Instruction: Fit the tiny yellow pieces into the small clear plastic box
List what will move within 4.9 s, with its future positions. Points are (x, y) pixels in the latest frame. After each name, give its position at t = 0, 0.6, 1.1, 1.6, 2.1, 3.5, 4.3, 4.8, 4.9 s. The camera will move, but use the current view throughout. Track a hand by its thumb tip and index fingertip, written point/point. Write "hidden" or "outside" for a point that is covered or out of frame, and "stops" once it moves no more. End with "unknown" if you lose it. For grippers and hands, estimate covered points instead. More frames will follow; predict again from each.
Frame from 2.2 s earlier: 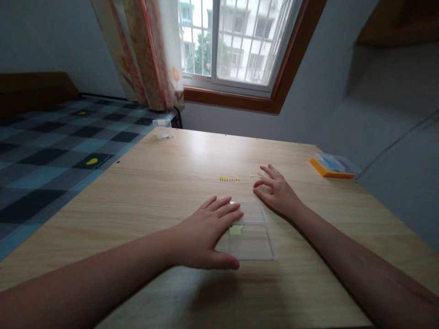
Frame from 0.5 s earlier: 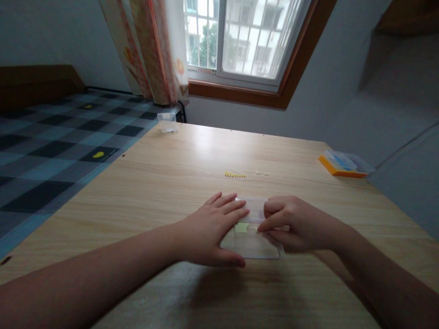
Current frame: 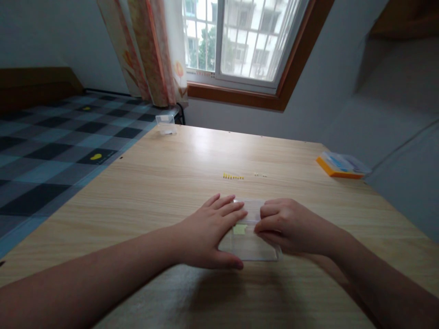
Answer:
right hand: (261, 232)/(259, 237) (260, 234)/(260, 240) (259, 233)/(254, 236) (258, 232)/(253, 236) (258, 232)/(257, 238) (257, 236)/(255, 240) (256, 233)/(254, 237) (272, 184)/(264, 173) (270, 183)/(261, 171)

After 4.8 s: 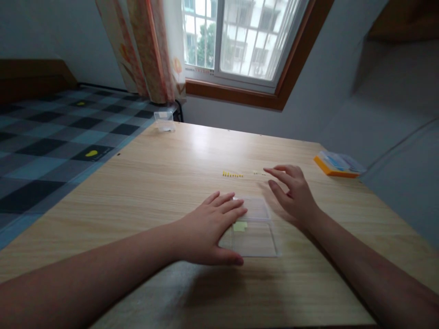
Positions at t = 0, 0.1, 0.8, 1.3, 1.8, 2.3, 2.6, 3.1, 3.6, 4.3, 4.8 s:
tiny pale yellow piece: (254, 172) (254, 172) (257, 183) (261, 185) (256, 231) (250, 229) (250, 232) (245, 231) stops
right hand: (272, 181)/(264, 171) (269, 181)/(261, 169) (262, 183)/(257, 181) (264, 184)/(262, 185) (264, 233)/(261, 241) (256, 230)/(253, 236) (259, 236)/(255, 242) (255, 234)/(250, 240) stops

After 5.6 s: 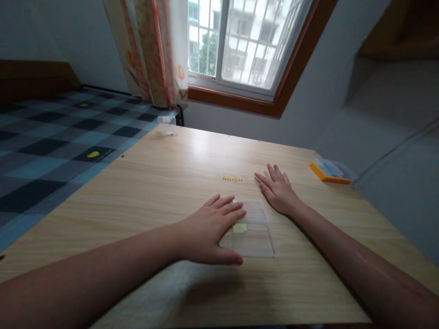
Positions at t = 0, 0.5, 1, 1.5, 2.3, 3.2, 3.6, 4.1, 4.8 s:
tiny pale yellow piece: (255, 178) (262, 184) (249, 239) (251, 240) (247, 234) stops
right hand: (261, 184)/(256, 176) (266, 186)/(264, 186) (254, 246)/(252, 252) (262, 244)/(255, 250) (257, 237)/(252, 242) stops

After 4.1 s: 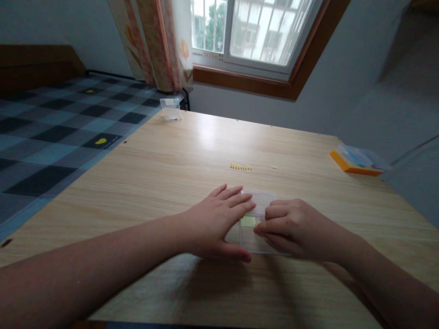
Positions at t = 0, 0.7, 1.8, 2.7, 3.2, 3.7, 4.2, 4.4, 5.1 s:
tiny pale yellow piece: (275, 167) (275, 167) (275, 166) (295, 180) (264, 226) (258, 230) (259, 230) (258, 229) (255, 229)
right hand: (264, 233)/(259, 238) (264, 230)/(262, 236) (281, 173)/(274, 169) (294, 182)/(299, 188) (270, 228)/(268, 237) (266, 228)/(265, 235) (266, 235)/(267, 243) (265, 232)/(264, 238) (264, 231)/(261, 236)

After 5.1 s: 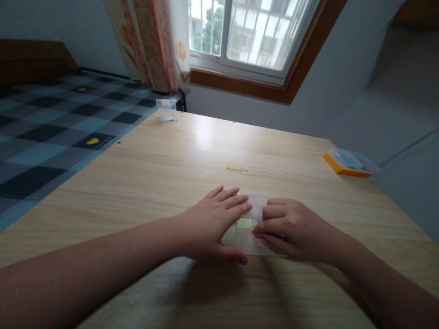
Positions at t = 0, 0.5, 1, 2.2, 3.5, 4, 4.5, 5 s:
tiny pale yellow piece: (268, 168) (268, 168) (268, 168) (268, 168) (263, 217) (264, 221) (259, 223) (256, 222)
right hand: (261, 233)/(258, 238) (259, 231)/(260, 237) (261, 231)/(260, 237) (281, 178)/(276, 175) (265, 215)/(263, 220) (275, 218)/(270, 223) (268, 228)/(270, 236) (267, 227)/(265, 234)

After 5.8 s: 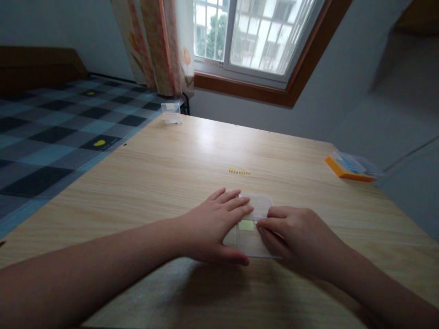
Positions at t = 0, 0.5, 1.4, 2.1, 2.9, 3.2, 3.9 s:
right hand: (266, 229)/(268, 241) (265, 231)/(272, 244) (263, 230)/(266, 242) (264, 231)/(267, 242) (268, 225)/(261, 229) (270, 195)/(262, 192) (271, 197)/(269, 198)

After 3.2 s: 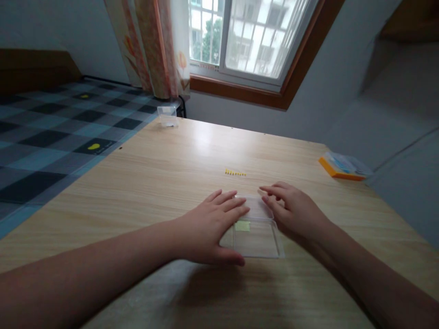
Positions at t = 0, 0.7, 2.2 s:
left hand: (242, 267)/(249, 211) (236, 250)/(253, 189) (238, 235)/(246, 215)
right hand: (265, 196)/(258, 193) (266, 198)/(264, 199) (255, 247)/(253, 228)

